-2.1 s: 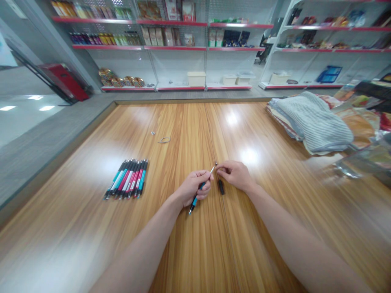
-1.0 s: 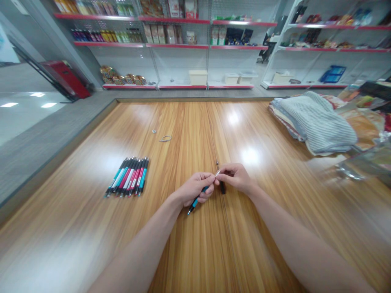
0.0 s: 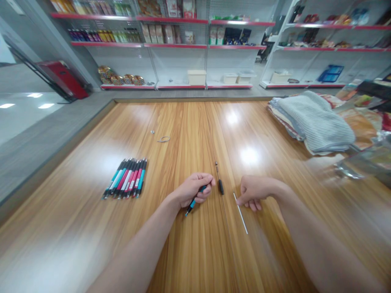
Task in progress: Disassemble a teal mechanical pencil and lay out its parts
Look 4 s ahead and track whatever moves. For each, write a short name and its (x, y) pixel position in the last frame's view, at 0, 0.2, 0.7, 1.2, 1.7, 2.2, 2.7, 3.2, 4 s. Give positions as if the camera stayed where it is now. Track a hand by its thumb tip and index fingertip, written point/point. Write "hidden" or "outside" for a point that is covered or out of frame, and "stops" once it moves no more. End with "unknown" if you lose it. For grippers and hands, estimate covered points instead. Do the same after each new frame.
teal pen barrel: (194, 202) (195, 202) (195, 201) (195, 201) (197, 195) (201, 177) (224, 165) hidden hidden
thin white refill: (241, 213) (239, 222) (229, 226) stops
left hand: (213, 178)/(214, 186) (213, 177)/(214, 185) (213, 177)/(214, 185) (213, 177)/(214, 185) (203, 182)/(208, 176) (201, 170)/(202, 162) (212, 176)/(215, 174) (208, 177)/(212, 165) (206, 176)/(212, 168)
right hand: (237, 206)/(248, 208) (237, 214)/(249, 216) (229, 217)/(244, 220) (227, 216)/(240, 219) (219, 183)/(227, 189) (206, 188)/(199, 183) (237, 157)/(230, 160) (220, 175)/(215, 174) (226, 171)/(226, 173)

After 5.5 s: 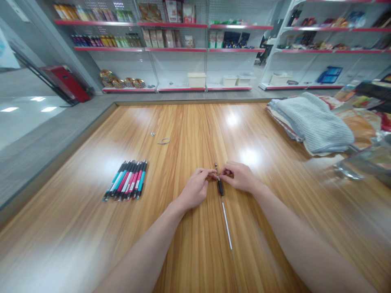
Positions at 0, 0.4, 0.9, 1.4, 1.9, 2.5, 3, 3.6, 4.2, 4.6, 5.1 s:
teal pen barrel: hidden hidden hidden hidden hidden hidden hidden (233, 166) (228, 163) (217, 180) (213, 219)
left hand: (208, 181)/(219, 174) (207, 181)/(218, 174) (205, 181)/(216, 172) (205, 182)/(217, 172) (205, 181)/(217, 173) (206, 181)/(216, 173) (205, 181)/(216, 172) (207, 179)/(215, 171) (211, 178)/(214, 170) (212, 180)/(213, 178) (209, 207)/(212, 210)
right hand: (222, 177)/(224, 176) (222, 176)/(224, 176) (223, 178)/(224, 176) (222, 177)/(224, 176) (221, 176)/(224, 176) (221, 176)/(224, 175) (222, 175)/(224, 175) (235, 159)/(228, 159) (234, 161)/(232, 160) (226, 177)/(222, 176) (238, 162)/(231, 165)

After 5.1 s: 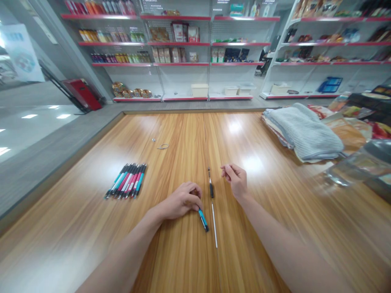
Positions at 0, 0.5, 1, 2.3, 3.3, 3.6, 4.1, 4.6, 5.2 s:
left hand: (199, 207)/(203, 210) (199, 206)/(202, 211) (199, 209)/(203, 211) (199, 205)/(204, 209) (196, 212)/(204, 215) (199, 216)/(207, 205) (203, 216)/(208, 214) (206, 218)/(212, 215) (206, 218)/(212, 213)
right hand: (228, 166)/(222, 169) (226, 166)/(221, 169) (225, 166)/(221, 169) (223, 167)/(219, 172) (222, 168)/(219, 173) (222, 168)/(219, 173) (222, 168)/(219, 173) (222, 168)/(218, 172) (216, 177)/(214, 179)

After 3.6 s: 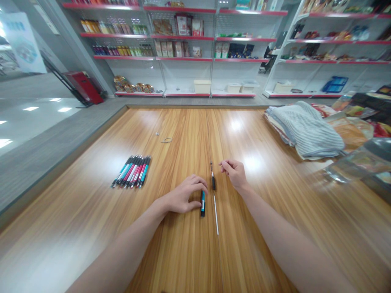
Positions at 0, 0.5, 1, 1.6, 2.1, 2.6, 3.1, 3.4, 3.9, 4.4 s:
teal pen barrel: (203, 203) (207, 207) stops
small dark pen piece: hidden hidden hidden outside outside (193, 222) (208, 182) (214, 166) stops
left hand: (201, 206)/(209, 196) (205, 206)/(210, 204) (208, 208)/(213, 206) (207, 208)/(214, 204) (201, 192)/(206, 191) (198, 187)/(203, 187) (206, 176)/(208, 166) stops
right hand: (224, 162)/(220, 167) (224, 162)/(220, 167) (224, 162)/(220, 166) (219, 170)/(216, 172) outside/(181, 261) (174, 268)/(179, 255) (218, 164)/(221, 168) (217, 164)/(219, 168) (218, 165)/(218, 166) (217, 165)/(217, 166)

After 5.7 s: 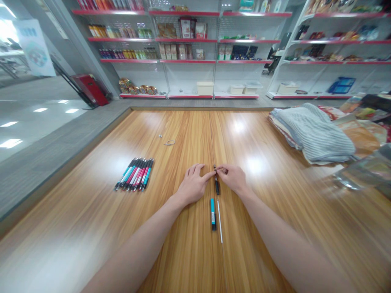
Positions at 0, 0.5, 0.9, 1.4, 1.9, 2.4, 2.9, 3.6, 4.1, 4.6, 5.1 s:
teal pen with black grip: (148, 175) (148, 175) (148, 175) (148, 175) (148, 175) (148, 175) (148, 175) (148, 175) (148, 175) (154, 174) (208, 176)
left hand: (206, 180)/(215, 172) (206, 179)/(214, 170) (207, 179)/(213, 171) (207, 179)/(214, 171) (206, 179)/(212, 171) (205, 179)/(209, 170) (204, 180)/(208, 170) (206, 180)/(210, 171) (149, 168)/(146, 169) (158, 171)/(153, 173) (205, 179)/(205, 178)

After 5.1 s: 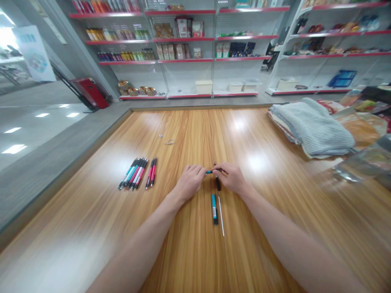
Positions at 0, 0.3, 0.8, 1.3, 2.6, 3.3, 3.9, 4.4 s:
teal pen with black grip: (208, 173) (206, 171) (211, 176) (210, 179) (209, 178) (210, 179) stops
left hand: (206, 175)/(206, 175) (204, 173)/(204, 172) (210, 180)/(208, 177) (209, 182)/(204, 183) (210, 180)/(205, 182) (208, 179)/(206, 183) (211, 182)/(210, 182) (212, 184)/(209, 183)
right hand: (215, 171)/(213, 170) (215, 171)/(218, 176) (220, 173)/(226, 185) (216, 177)/(223, 186) (219, 177)/(224, 185) stops

